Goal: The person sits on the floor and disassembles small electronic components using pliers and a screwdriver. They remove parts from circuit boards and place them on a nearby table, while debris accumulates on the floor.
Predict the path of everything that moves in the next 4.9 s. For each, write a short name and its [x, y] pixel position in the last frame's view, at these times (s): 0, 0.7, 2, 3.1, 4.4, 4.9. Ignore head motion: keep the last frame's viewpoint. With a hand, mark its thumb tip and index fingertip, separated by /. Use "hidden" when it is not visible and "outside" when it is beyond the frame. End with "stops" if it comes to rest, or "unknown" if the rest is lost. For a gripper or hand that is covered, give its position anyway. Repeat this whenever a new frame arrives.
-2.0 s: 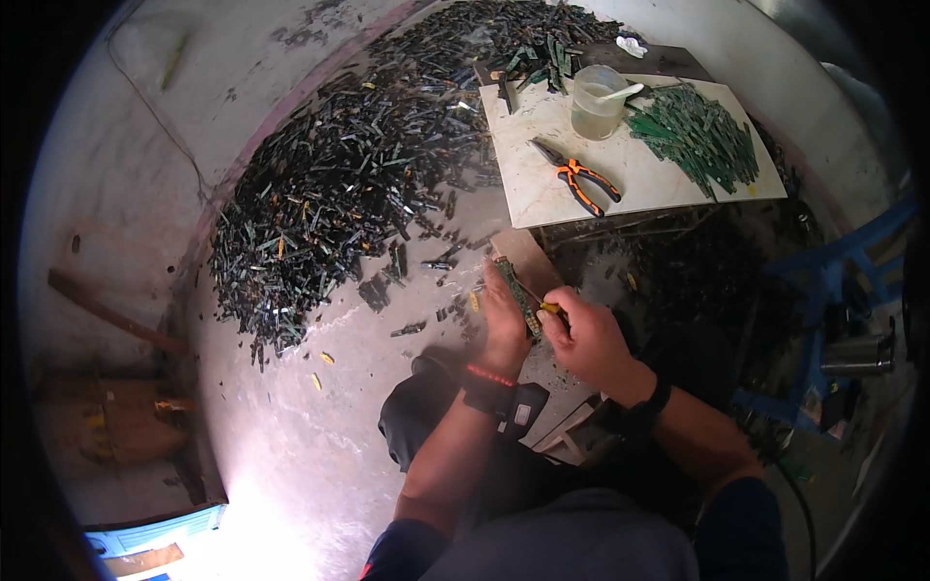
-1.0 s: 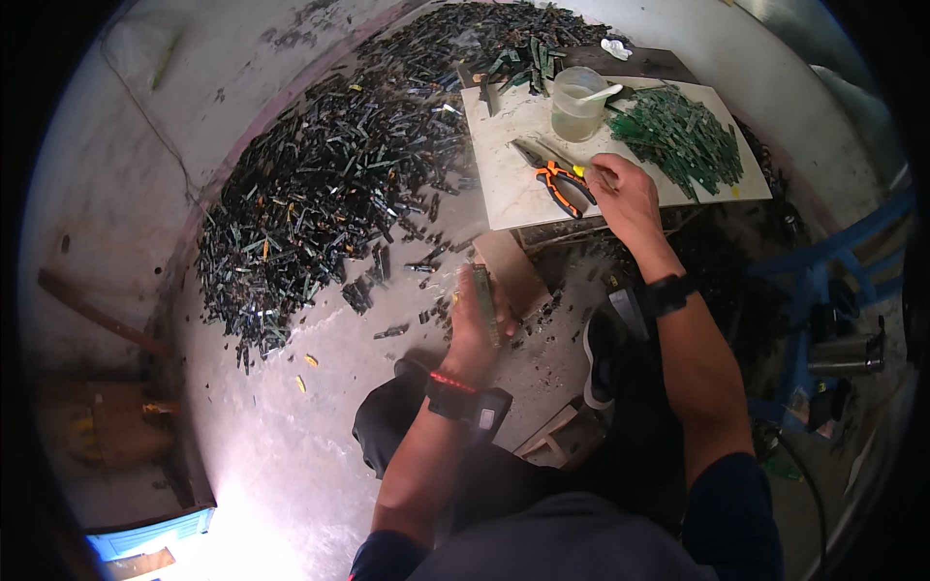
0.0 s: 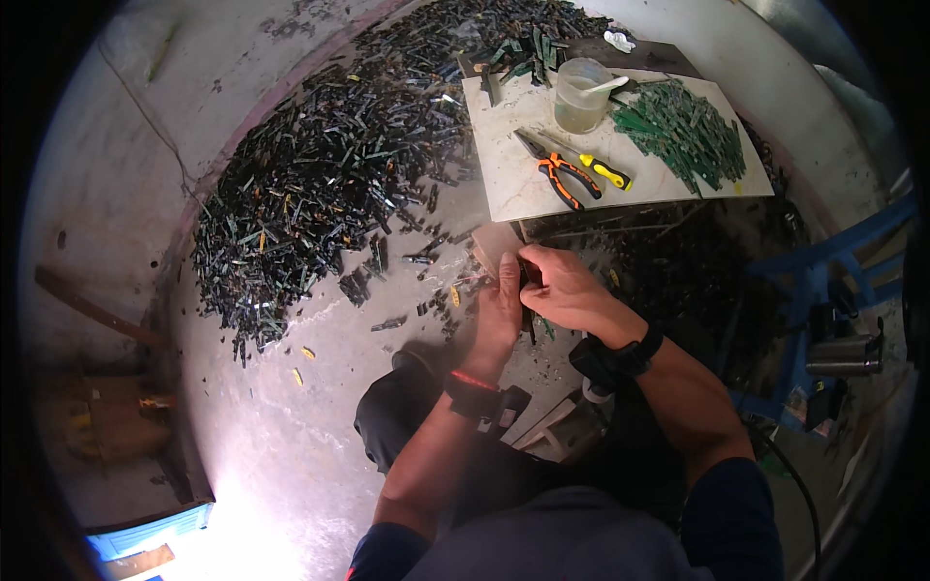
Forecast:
green circuit board strip: [529, 295] [532, 269] [561, 292] [535, 304] [559, 236] [544, 265]
left hand: [507, 256]/[532, 271] [514, 256]/[548, 284] [498, 264]/[522, 302] [495, 266]/[523, 308] [509, 263]/[538, 304] [495, 262]/[524, 301]
right hand: [529, 286]/[527, 266] [531, 266]/[530, 242] [542, 269]/[538, 278] [526, 281]/[523, 262] [528, 251]/[517, 240] [526, 252]/[515, 236]

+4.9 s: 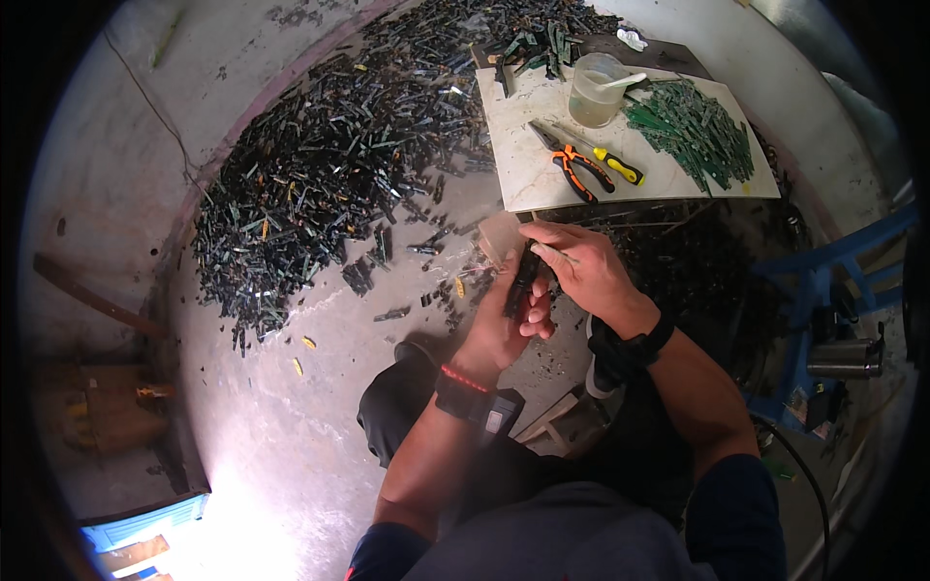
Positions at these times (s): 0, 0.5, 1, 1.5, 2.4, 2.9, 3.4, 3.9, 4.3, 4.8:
green circuit board strip: [559, 256] [575, 212] [551, 282] [564, 260] [626, 236] [647, 272] [571, 301] [550, 250] [548, 245] [541, 247]
black plastic casing strip: [522, 283] [544, 299] [541, 319] [549, 324] [605, 296] hidden hidden hidden hidden hidden
left hand: [510, 252]/[537, 291] [548, 265]/[554, 301] [543, 283]/[551, 313] [555, 286]/[561, 321] [585, 300]/[584, 327] [562, 275]/[567, 312] [560, 282]/[558, 320] [553, 270]/[560, 304] [551, 261]/[566, 301] [545, 253]/[559, 296]
right hand: [542, 242]/[531, 226] [557, 225]/[554, 238] [547, 267]/[545, 264] [557, 260]/[558, 255] [635, 270]/[632, 278] [673, 286]/[670, 293] [572, 289]/[578, 289] [556, 247]/[562, 255] [556, 251]/[560, 262] [601, 172]/[615, 158]

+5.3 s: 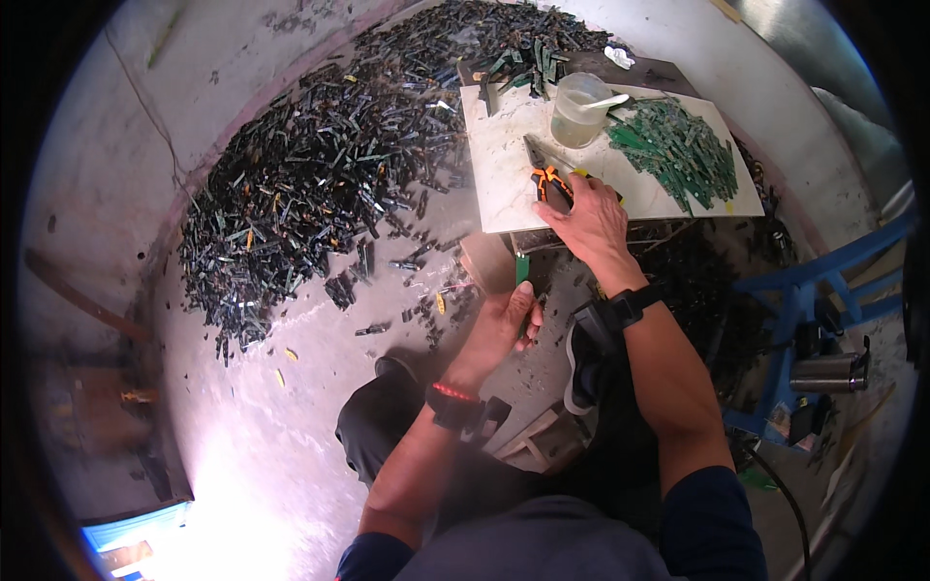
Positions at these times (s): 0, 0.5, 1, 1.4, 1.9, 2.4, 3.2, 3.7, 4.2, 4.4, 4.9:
orange and black pliers: [546, 177] [533, 194] [568, 285] [554, 283] [553, 284] [555, 285] [558, 303] [555, 291] [561, 317] [561, 306] [556, 411]
green circuit board strip: [522, 273] [504, 273] [492, 276] [494, 287] [501, 289] [503, 292] [504, 289] [501, 291] [507, 301] [501, 303] [505, 385]
left hand: [529, 282]/[537, 324] [510, 283]/[521, 321] [497, 287]/[510, 326] [500, 299]/[508, 337] [507, 300]/[511, 340] [509, 303]/[512, 341] [499, 292]/[508, 327] [491, 290]/[501, 327] [503, 300]/[504, 343] [497, 306]/[502, 345] [496, 385]/[499, 419]
right hand: [542, 206]/[574, 182] [552, 204]/[535, 220] [573, 313]/[563, 301] [572, 302]/[566, 276] [576, 304]/[569, 277] [576, 304]/[575, 281] [570, 320]/[572, 310] [570, 303]/[569, 281] [574, 342]/[571, 335] [572, 323]/[575, 306] [559, 421]/[563, 416]

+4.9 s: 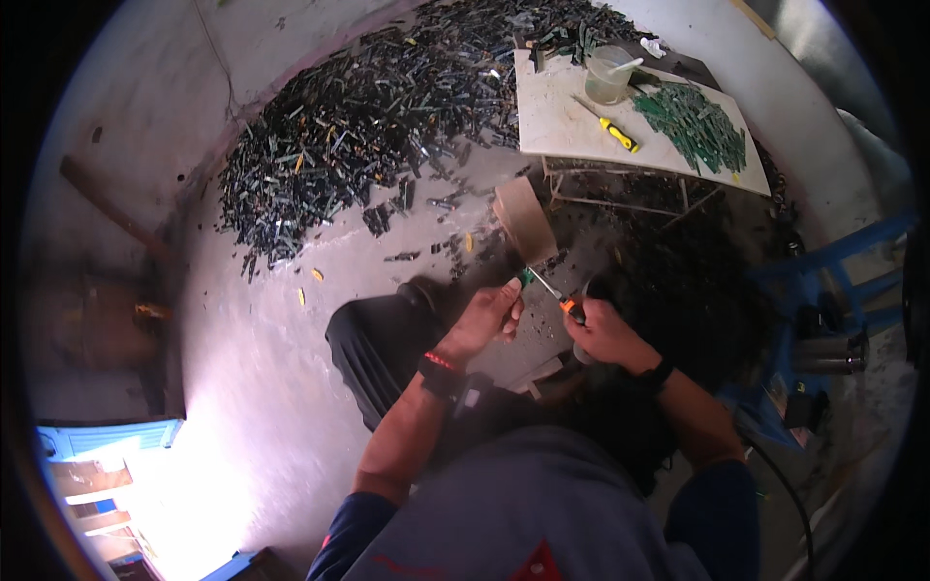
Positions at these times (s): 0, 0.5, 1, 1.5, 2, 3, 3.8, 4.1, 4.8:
orange and black pliers: [567, 305] [572, 324] [571, 324] [572, 320] [573, 324] [571, 336] [562, 335] [583, 298] [571, 293]
green circuit board strip: [523, 279] [512, 294] [530, 314] [531, 312] [530, 315] [530, 315] [523, 310] [530, 307] [539, 319]
left hand: [515, 274]/[513, 314] [504, 297]/[508, 329] [528, 312]/[523, 346] [528, 312]/[522, 346] [529, 314]/[521, 350] [527, 314]/[523, 347] [522, 313]/[517, 340] [524, 306]/[524, 337] [514, 299]/[535, 337]
right hand: [568, 328]/[572, 325] [575, 341]/[578, 330] [578, 342]/[580, 330] [579, 338]/[581, 323] [580, 339]/[582, 326] [580, 359]/[578, 357] [565, 357]/[565, 361] [572, 316]/[569, 321] [560, 305]/[557, 316]

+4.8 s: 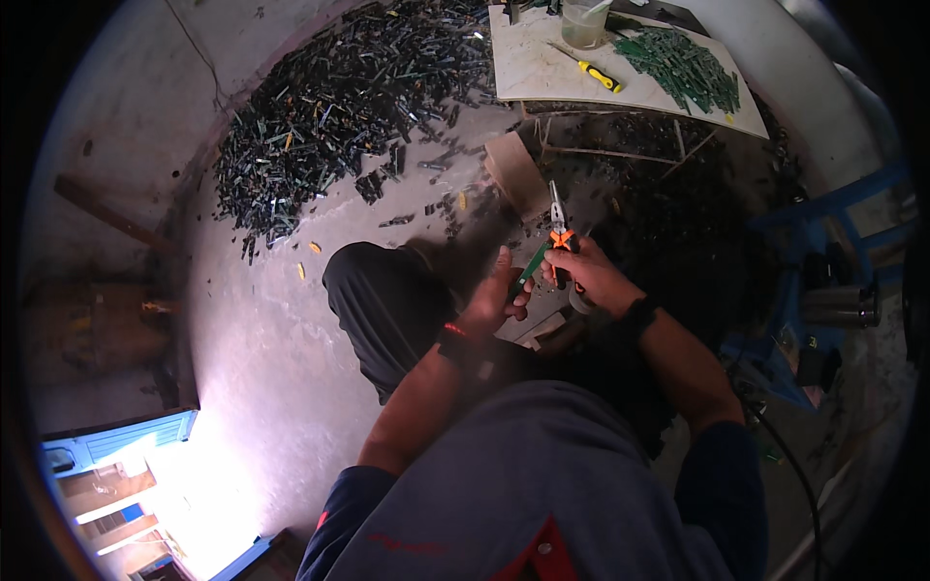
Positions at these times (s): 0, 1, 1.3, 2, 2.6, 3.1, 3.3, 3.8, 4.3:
orange and black pliers: [561, 238] [579, 224] [579, 226] [580, 218] [588, 99] [571, 75] stops
green circuit board strip: [530, 267] [538, 258] [538, 257] [542, 253] [552, 243] [547, 237] [546, 235] [545, 236] [534, 237]
left hand: [503, 249]/[528, 287] [523, 256]/[517, 286] [516, 254]/[518, 287] [520, 257]/[523, 290] [530, 255]/[530, 288] [523, 249]/[530, 286] [522, 249]/[528, 286] [521, 251]/[526, 285] [513, 252]/[518, 287]
right hand: [550, 251]/[549, 263] [564, 235]/[558, 231] [565, 237]/[558, 231] [566, 231]/[563, 226] [582, 123]/[600, 100] [573, 90]/[581, 76] [581, 77]/[589, 69] [605, 77]/[609, 74] outside

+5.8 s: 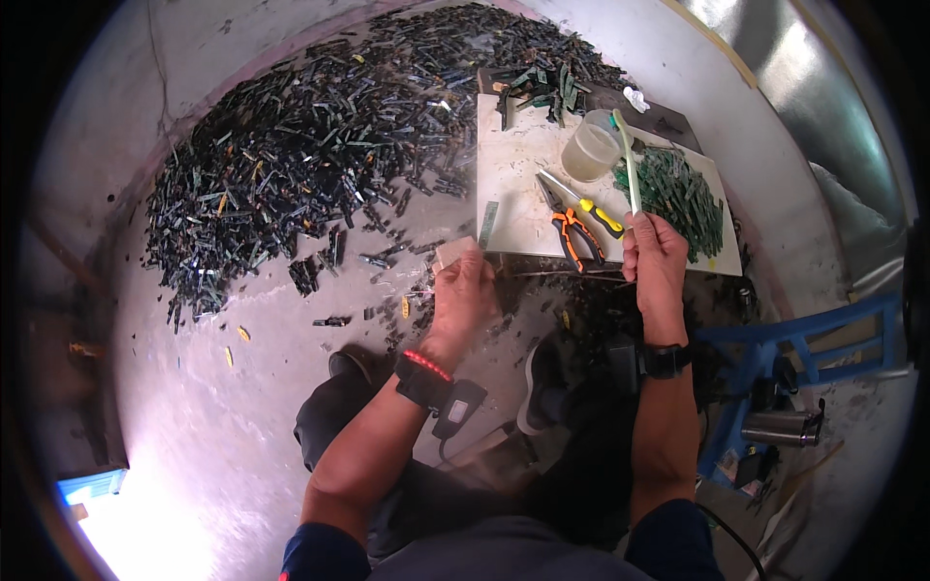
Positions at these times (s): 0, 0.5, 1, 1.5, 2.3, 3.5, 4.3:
green circuit board strip: [487, 228] [497, 236] [502, 235] [499, 236] [495, 233] [501, 235] [504, 235]
pale green toothbrush: [631, 167] [620, 174] [618, 169] [584, 193] [543, 244] [557, 234] [560, 238]
right hand: [634, 215]/[623, 222] [627, 217]/[616, 221] [640, 209]/[622, 222] [621, 232]/[608, 238] [586, 264]/[584, 280] [590, 258]/[588, 274] [597, 263]/[592, 282]

